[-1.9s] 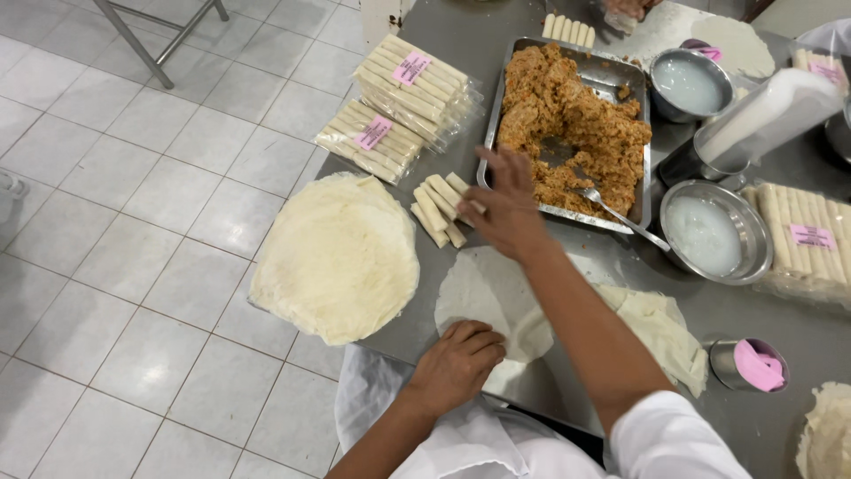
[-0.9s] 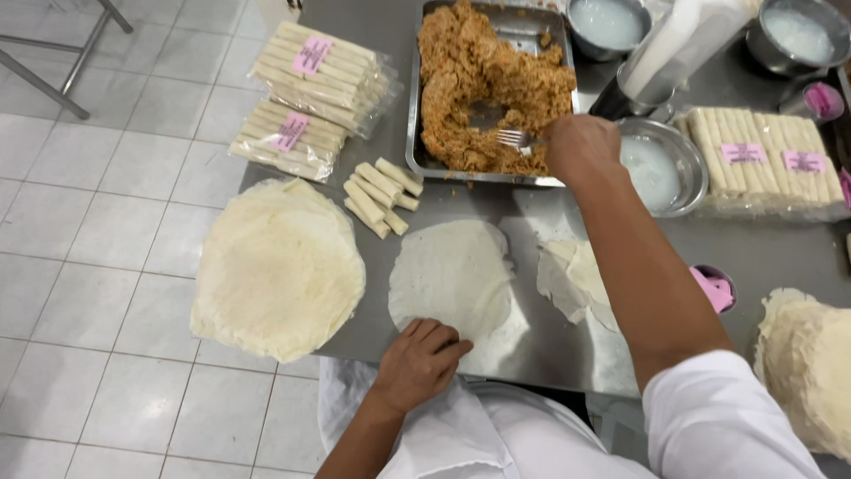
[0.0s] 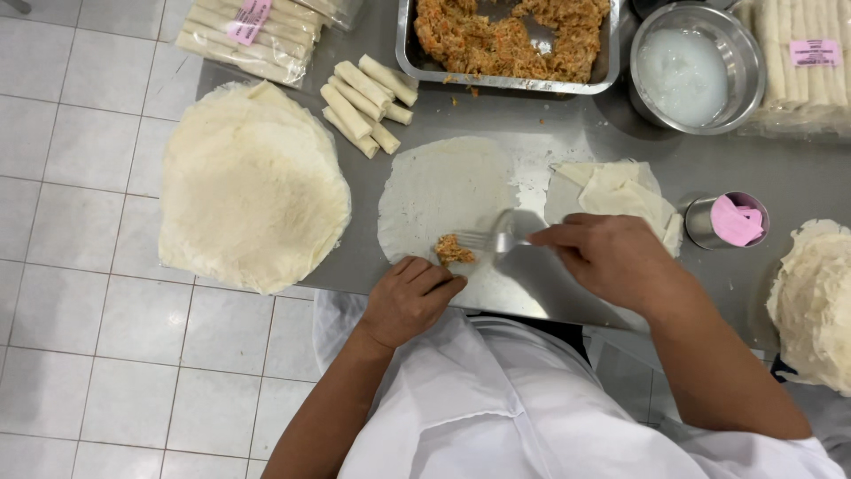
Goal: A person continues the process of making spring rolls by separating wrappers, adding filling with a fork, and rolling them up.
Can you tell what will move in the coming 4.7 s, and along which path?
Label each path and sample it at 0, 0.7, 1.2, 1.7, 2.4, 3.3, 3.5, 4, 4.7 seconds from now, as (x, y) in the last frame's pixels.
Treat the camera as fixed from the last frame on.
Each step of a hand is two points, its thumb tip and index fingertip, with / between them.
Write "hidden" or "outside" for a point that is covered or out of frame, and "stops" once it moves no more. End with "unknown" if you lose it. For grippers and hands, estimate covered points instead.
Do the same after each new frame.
metal fork: (509, 242) (563, 48) (572, 62) stops
spring roll wrapper: (447, 202) (450, 186) (449, 186) (447, 185) (453, 182) (486, 245) (482, 244) (484, 249) (491, 246)
left hand: (456, 276)/(460, 283) (444, 238)/(473, 203) (445, 234)/(453, 224) (489, 255)/(490, 217) (446, 231)/(456, 221) (485, 290)/(503, 277) (496, 298)/(509, 274) (495, 306)/(513, 280) (472, 280)/(482, 262)
right hand: (559, 250)/(537, 244) (604, 82)/(582, 55) (471, 227)/(466, 204) (509, 220)/(507, 211) (492, 223)/(466, 225) (669, 68)/(640, 91) (588, 183)/(593, 123) (499, 226)/(479, 186) (487, 279)/(489, 261)

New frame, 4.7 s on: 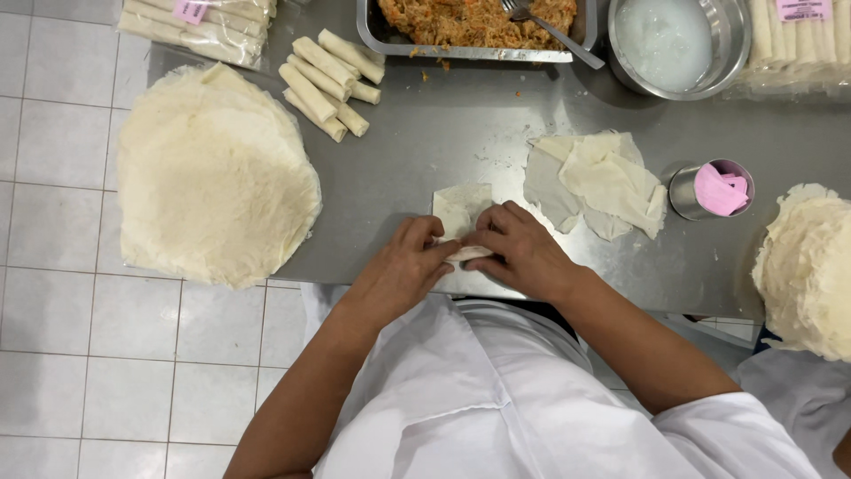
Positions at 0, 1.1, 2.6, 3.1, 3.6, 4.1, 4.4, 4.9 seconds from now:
spring roll wrapper: (464, 229) (461, 203) (392, 80) (352, 57) stops
spring roll wrapper: hidden hidden (176, 197) (173, 201) (447, 118) (444, 222) (429, 236) (427, 248)
left hand: (449, 264)/(459, 245) (439, 202)/(445, 189) (239, 291)/(227, 282) (220, 333)/(204, 323) (254, 286)/(262, 259) (386, 242)/(384, 206) stops
right hand: (465, 263)/(467, 244) (477, 199)/(481, 185) (391, 106)/(391, 77) (227, 269)/(212, 250) (527, 138)/(534, 84) (626, 38)/(652, 73) (373, 57)/(394, 32) (306, 99)/(297, 66)

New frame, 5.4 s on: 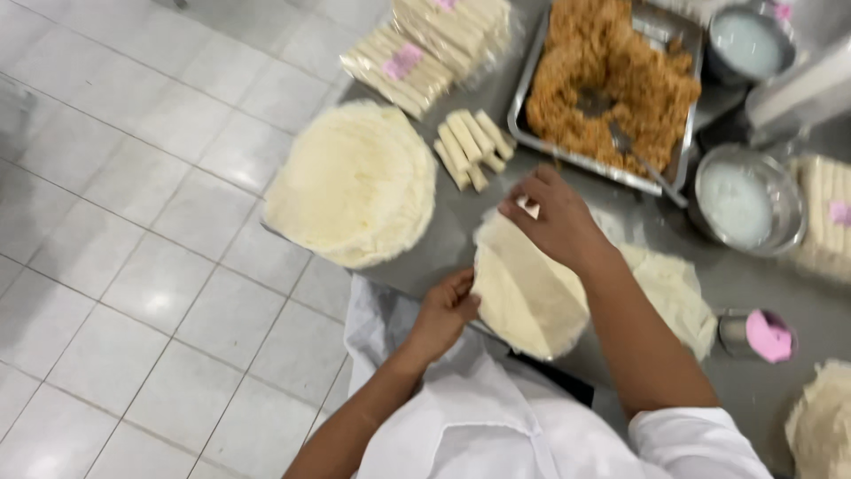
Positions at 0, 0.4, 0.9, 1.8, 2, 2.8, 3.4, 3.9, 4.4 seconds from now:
spring roll wrapper: (529, 286) (555, 250) (557, 254) (559, 264) (538, 273) (633, 246) (526, 257) (519, 257) (549, 236)
left hand: (485, 294)/(488, 267) (517, 282)/(507, 276) (502, 293)/(499, 287) (479, 290)/(483, 269) (492, 278)/(478, 238) (369, 162)/(311, 123) (461, 269)/(473, 269) (438, 261)/(435, 262) (473, 277)/(472, 261)
right hand: (505, 209)/(513, 207) (525, 305)/(528, 309) (526, 302)/(525, 310) (555, 289)/(544, 261) (576, 291)/(555, 255) (640, 250)/(641, 238) (508, 286)/(519, 272) (569, 289)/(555, 278) (533, 300)/(525, 280)

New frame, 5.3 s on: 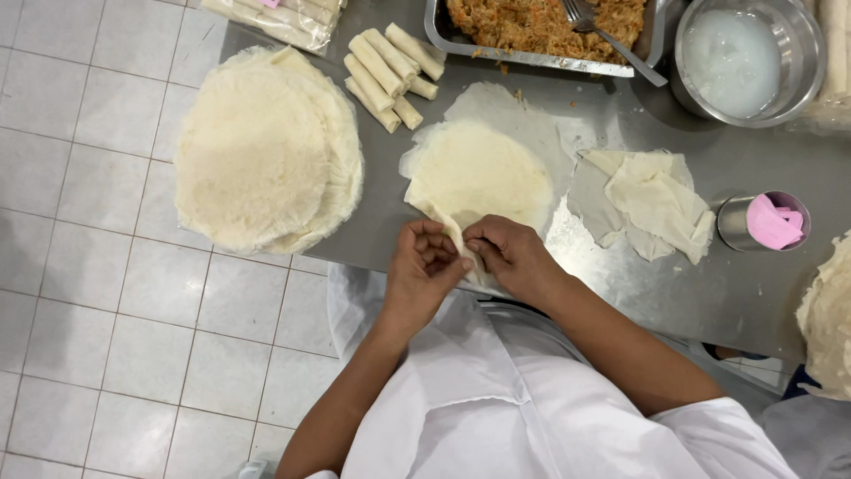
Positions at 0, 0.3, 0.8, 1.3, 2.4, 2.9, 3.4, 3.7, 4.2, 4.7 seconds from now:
spring roll wrapper: (481, 180) (481, 184) (482, 229) (490, 242) (514, 174) (485, 222) (504, 214) (525, 203) (545, 188) (553, 184)
left hand: (471, 261)/(440, 227) (455, 259)/(433, 230) (419, 240)/(437, 203) (458, 213)/(458, 180) (426, 219)/(453, 211) (421, 223)/(431, 208) (418, 183)/(421, 167) (473, 175)/(462, 171) (481, 194)/(477, 196) (493, 219)/(485, 184)
right hand: (469, 243)/(463, 247) (481, 242)/(481, 239) (513, 211)/(503, 204) (475, 204)/(477, 167) (601, 172)/(601, 161) (527, 221)/(520, 191) (540, 206)/(526, 194) (519, 244)/(490, 247) (508, 217)/(506, 207) (522, 217)/(523, 209)

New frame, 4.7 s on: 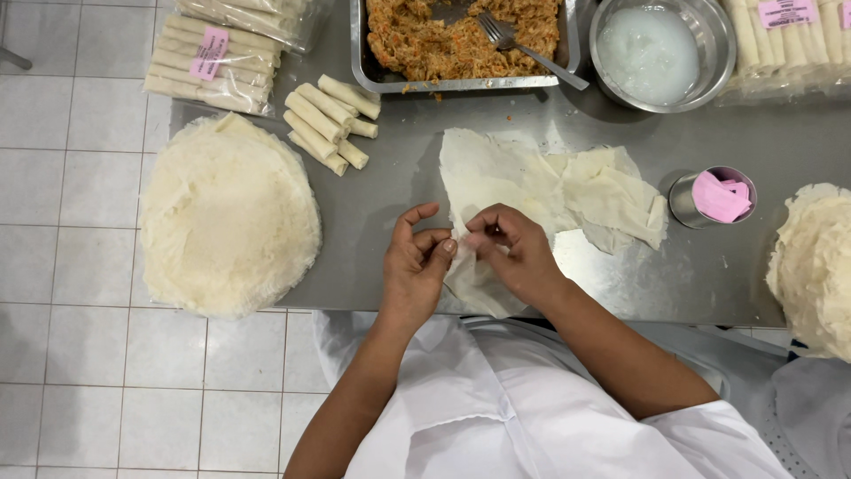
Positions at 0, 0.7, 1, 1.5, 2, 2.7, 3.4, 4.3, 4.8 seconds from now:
spring roll wrapper: (496, 200) (487, 203) (489, 204) (483, 204) (486, 204) (481, 216) (455, 232) (582, 189) (470, 297)
spring roll wrapper: hidden hidden hidden hidden hidden hidden hidden (251, 208) (233, 220)
left hand: (447, 242)/(434, 210) (447, 244)/(427, 209) (448, 243)/(428, 209) (446, 244)/(431, 210) (444, 250)/(433, 213) (428, 232)/(435, 224) (444, 230)/(423, 203) (299, 237)/(174, 182) (393, 277)/(398, 211)
right hand: (472, 236)/(472, 228) (475, 227)/(465, 232) (471, 236)/(469, 238) (481, 219)/(475, 228) (463, 232)/(467, 239) (481, 238)/(477, 220) (458, 252)/(465, 207) (569, 189)/(559, 185) (500, 257)/(491, 245)

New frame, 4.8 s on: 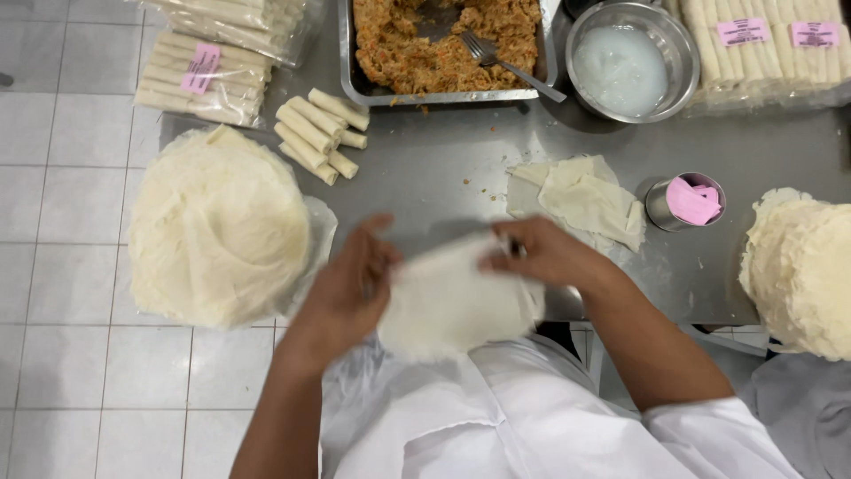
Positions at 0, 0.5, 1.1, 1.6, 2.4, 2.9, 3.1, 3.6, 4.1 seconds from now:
metal fork: (513, 71) (508, 61) (464, 46) (475, 105) (465, 250) (470, 151) (487, 75) (509, 83) (509, 83)
spring roll wrapper: (459, 299) (403, 212) (407, 234) (405, 233) (405, 230) (406, 222) stops
left hand: (383, 281)/(387, 217) (417, 287)/(432, 279) (416, 311)/(433, 290) (405, 308)/(424, 300) (407, 300)/(415, 300) (401, 252)/(409, 253) (398, 243)/(428, 216) (407, 266)/(410, 245) (462, 289)/(444, 245)
right hand: (487, 261)/(478, 250) (534, 78)/(550, 74) (507, 73)/(481, 61) (510, 116)/(503, 109) (506, 245)/(486, 240) (506, 159)/(499, 155) (532, 95)/(512, 79) (439, 264)/(427, 232) (471, 242)/(465, 233)

